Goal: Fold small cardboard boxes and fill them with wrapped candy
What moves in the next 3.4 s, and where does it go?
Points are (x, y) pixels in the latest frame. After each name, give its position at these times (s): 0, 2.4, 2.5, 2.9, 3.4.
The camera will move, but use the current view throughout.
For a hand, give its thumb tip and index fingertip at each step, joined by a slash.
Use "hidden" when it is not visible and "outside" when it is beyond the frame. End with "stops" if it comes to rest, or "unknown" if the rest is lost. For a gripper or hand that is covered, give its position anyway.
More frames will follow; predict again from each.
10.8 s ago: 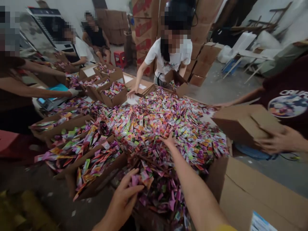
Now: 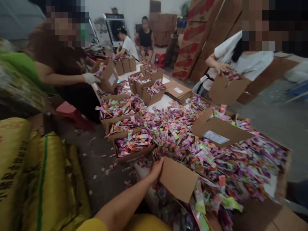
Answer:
small brown cardboard box: (182, 187) (129, 159) stops
small brown cardboard box: hidden outside outside (176, 203) (172, 201)
right hand: (204, 218)/(197, 215) outside unknown

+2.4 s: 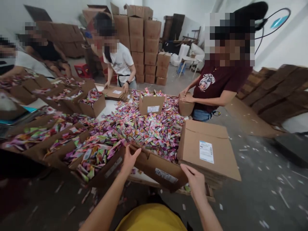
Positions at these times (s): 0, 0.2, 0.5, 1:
small brown cardboard box: (156, 168) (159, 173) (149, 158) (145, 159)

